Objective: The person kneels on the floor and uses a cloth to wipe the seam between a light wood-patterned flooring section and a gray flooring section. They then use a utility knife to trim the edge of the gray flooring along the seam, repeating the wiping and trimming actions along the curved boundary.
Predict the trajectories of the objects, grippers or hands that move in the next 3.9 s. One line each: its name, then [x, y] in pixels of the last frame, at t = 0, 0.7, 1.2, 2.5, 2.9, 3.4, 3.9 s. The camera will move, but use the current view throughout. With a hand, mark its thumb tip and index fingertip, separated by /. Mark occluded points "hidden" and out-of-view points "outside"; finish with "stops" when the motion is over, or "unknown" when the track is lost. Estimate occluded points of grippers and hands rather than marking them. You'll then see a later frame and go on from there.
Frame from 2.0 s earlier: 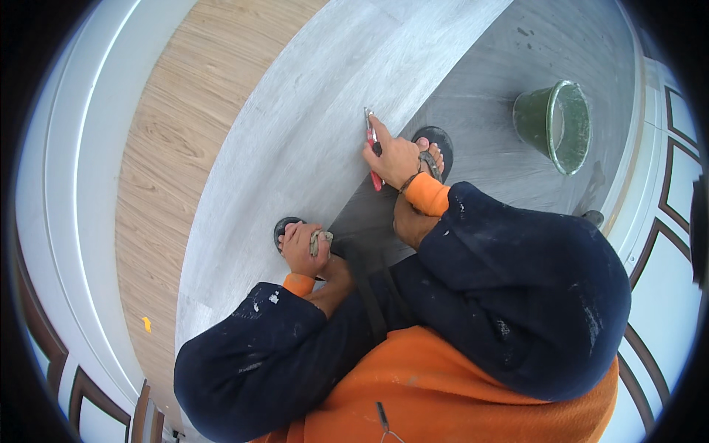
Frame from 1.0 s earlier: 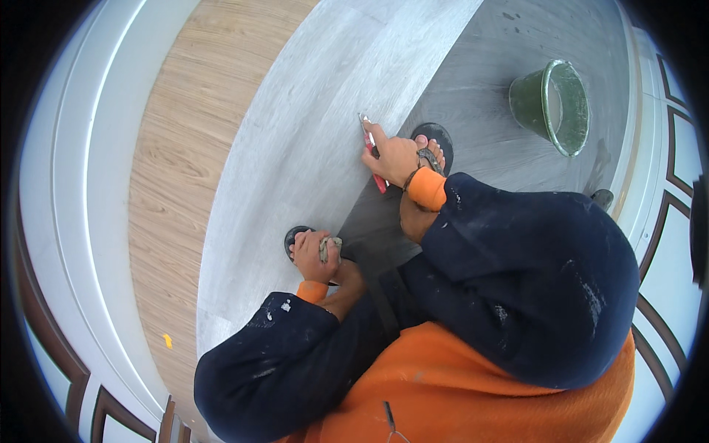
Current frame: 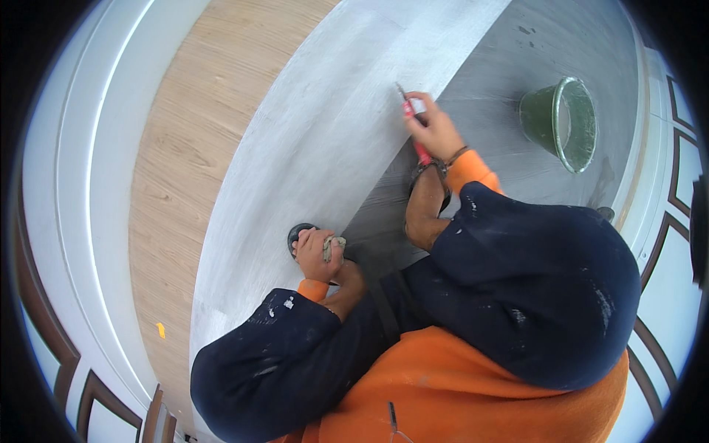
red utility knife: [414, 119] [420, 96] [406, 98] [413, 103] [414, 105] [408, 106] [346, 68]
right hand: [405, 121]/[407, 101] [408, 100]/[429, 94] [392, 105]/[419, 95] [394, 112]/[421, 103] [397, 111]/[423, 104] [391, 109]/[418, 103] [328, 80]/[360, 71]

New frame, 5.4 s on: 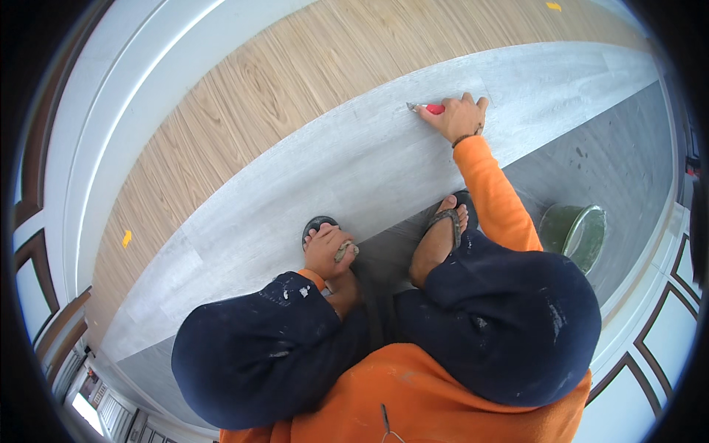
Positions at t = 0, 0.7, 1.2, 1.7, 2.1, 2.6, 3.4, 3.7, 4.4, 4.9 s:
right hand: [418, 110]/[446, 117] [412, 110]/[439, 116] [410, 114]/[440, 119] [410, 110]/[440, 116] [410, 113]/[438, 115] [408, 110]/[433, 109] stops

